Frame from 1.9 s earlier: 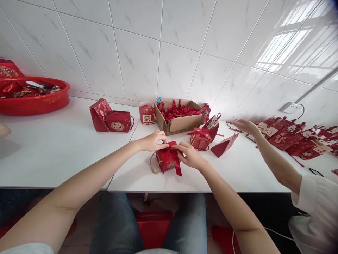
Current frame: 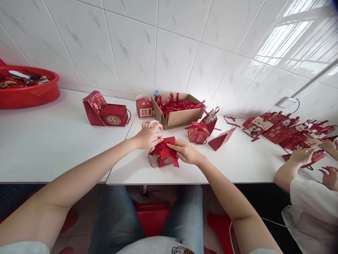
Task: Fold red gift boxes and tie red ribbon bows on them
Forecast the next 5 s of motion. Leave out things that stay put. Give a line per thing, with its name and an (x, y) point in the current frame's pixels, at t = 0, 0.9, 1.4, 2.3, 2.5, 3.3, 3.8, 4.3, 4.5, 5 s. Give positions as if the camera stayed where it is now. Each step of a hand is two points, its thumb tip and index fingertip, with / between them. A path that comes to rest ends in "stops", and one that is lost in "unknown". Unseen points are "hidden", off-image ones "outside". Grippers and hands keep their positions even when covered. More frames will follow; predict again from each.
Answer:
red hexagonal gift box with ribbon bow: (164, 154) (165, 153) (166, 152) (165, 154) (165, 154) (165, 155) (162, 146) (185, 135) (195, 130) (203, 125)
red hexagonal gift box with ribbon bow: (198, 133) (198, 133) (198, 133) (198, 133) (198, 133) (198, 133) (198, 133) (198, 133) (207, 126) (216, 123)
red triangular gift box with cartoon print: (211, 121) (211, 121) (211, 121) (211, 121) (211, 121) (211, 121) (211, 121) (211, 121) (213, 117) (223, 115)
left hand: (162, 140)/(158, 142) (165, 136)/(160, 141) (164, 141)/(158, 146) (166, 142)/(157, 146) (165, 141)/(157, 144) (165, 143)/(158, 146) (156, 128)/(155, 126) (152, 136)/(149, 131) (151, 136)/(149, 131) (132, 126)/(121, 119)
right hand: (176, 151)/(165, 145) (176, 145)/(177, 145) (175, 140)/(178, 146) (168, 144)/(179, 151) (169, 145)/(179, 151) (174, 143)/(184, 152) (174, 151)/(177, 129) (181, 142)/(197, 130) (192, 136)/(209, 127) (196, 135)/(208, 128)

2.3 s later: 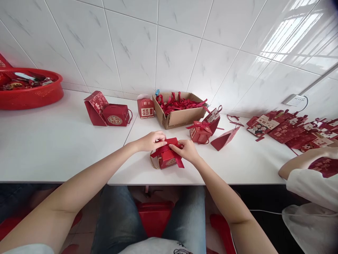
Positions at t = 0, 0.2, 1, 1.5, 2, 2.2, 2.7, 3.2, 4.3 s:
red hexagonal gift box with ribbon bow: (166, 155) (166, 154) (167, 155) (163, 146) (186, 135) (197, 130) (205, 125) (206, 125) (203, 121)
red triangular gift box with gold characters: (95, 108) (95, 108) (95, 108) (95, 108) (95, 108) (95, 108) (95, 108) hidden (166, 134)
red hexagonal gift box with ribbon bow: (200, 132) (200, 132) (200, 132) (200, 132) (200, 132) (209, 125) (218, 123) stops
red triangular gift box with cartoon print: (213, 120) (213, 120) (213, 120) (213, 120) (213, 120) (215, 116) (226, 115) stops
left hand: (167, 143)/(159, 146) (167, 141)/(158, 145) (166, 143)/(159, 146) (157, 128)/(156, 126) (153, 136)/(150, 131) (153, 136)/(150, 131) (133, 126)/(122, 119) unknown
right hand: (170, 145)/(181, 151) (170, 146)/(181, 151) (176, 143)/(185, 153) (175, 152)/(178, 129) (183, 142)/(199, 130) (194, 136)/(211, 127) (198, 135)/(210, 128) (199, 134)/(209, 128) (170, 125)/(169, 124)

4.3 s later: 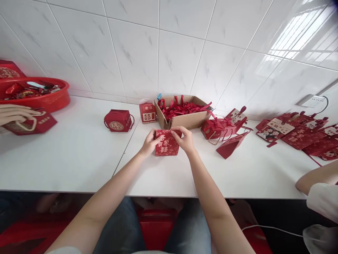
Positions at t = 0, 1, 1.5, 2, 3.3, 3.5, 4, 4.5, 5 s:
red triangular gift box with gold characters: (166, 143) (157, 145) (155, 146) (155, 146) (156, 147) (157, 147) (161, 142) stops
tan handle strap: hidden hidden hidden (158, 103) (161, 147) (158, 139) (176, 143) (173, 137) (170, 133)
left hand: (163, 137)/(160, 134) (159, 136)/(156, 136) (157, 136)/(155, 136) (157, 136)/(153, 126) (159, 138)/(160, 132) (159, 135)/(157, 130) (152, 120)/(150, 114) (166, 139)/(176, 138) (162, 133)/(168, 138)
right hand: (172, 132)/(170, 131) (165, 102)/(165, 103) (164, 100)/(164, 100) (165, 86)/(167, 88) (159, 137)/(160, 139) (161, 130)/(160, 127) (179, 136)/(180, 133) (177, 141)/(169, 145) (176, 137)/(164, 142)

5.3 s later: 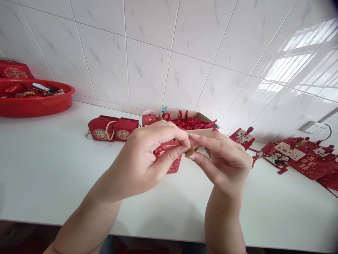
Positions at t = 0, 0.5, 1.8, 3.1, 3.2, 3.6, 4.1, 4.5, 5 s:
red triangular gift box with gold characters: (169, 157) (169, 157) (172, 165) (171, 167) stops
tan handle strap: (190, 152) (187, 142) (174, 172) (172, 169) stops
left hand: (183, 146)/(189, 151) (187, 136)/(188, 142) (171, 153)/(168, 147) (169, 157)/(171, 149) (169, 157)/(170, 149) (169, 155)/(170, 151) (170, 154)/(169, 150) (171, 155)/(169, 153) (171, 156)/(169, 154)
right hand: (189, 155)/(194, 139) (191, 145)/(189, 147) (175, 162)/(176, 159) (174, 159)/(176, 157) (174, 159)/(176, 157) (174, 160)/(175, 159) (175, 159)/(175, 158) (175, 159)/(176, 159) (175, 160)/(177, 161)

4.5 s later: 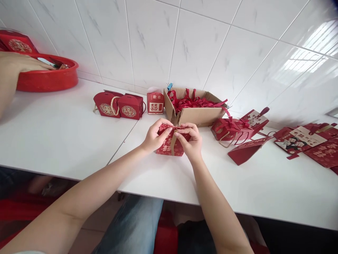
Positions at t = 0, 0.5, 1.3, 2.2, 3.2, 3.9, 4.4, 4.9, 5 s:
tan handle strap: (173, 143) (172, 142) (174, 144) (155, 126) (166, 137) (165, 138) (166, 138) (160, 139) (160, 139)
left hand: (172, 128)/(171, 127) (172, 129)/(171, 128) (175, 138)/(172, 134) (163, 133)/(156, 116) (164, 136)/(174, 134) (162, 137)/(173, 136) (163, 138)/(173, 137) (166, 141)/(175, 138) (166, 141)/(176, 137)
right hand: (176, 133)/(177, 133) (176, 134)/(178, 135) (177, 138)/(183, 136) (175, 142)/(181, 144) (170, 144)/(172, 146) stops

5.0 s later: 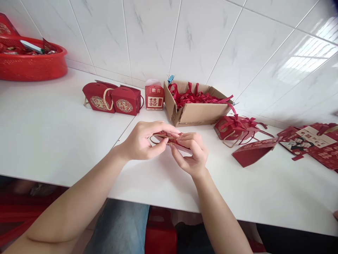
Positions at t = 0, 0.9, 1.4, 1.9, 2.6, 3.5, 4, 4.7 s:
red triangular gift box with gold characters: (175, 140) (178, 143) (177, 142) (176, 145) (175, 144) (170, 154) stops
tan handle strap: (161, 139) (161, 140) (160, 138) (163, 141) (168, 133) (170, 134) (176, 129) (181, 133)
left hand: (167, 141)/(180, 137) (166, 143)/(182, 128) (167, 141)/(178, 130) (167, 146)/(183, 131) (168, 142)/(178, 118) (173, 141)/(168, 110) (176, 136)/(176, 135) (177, 132)/(176, 136)
right hand: (173, 145)/(177, 147) (173, 144)/(175, 140) (171, 145)/(175, 141) (173, 145)/(174, 145) (177, 142)/(179, 141) (175, 144)/(174, 144) (175, 140)/(177, 138) (175, 142)/(177, 139)

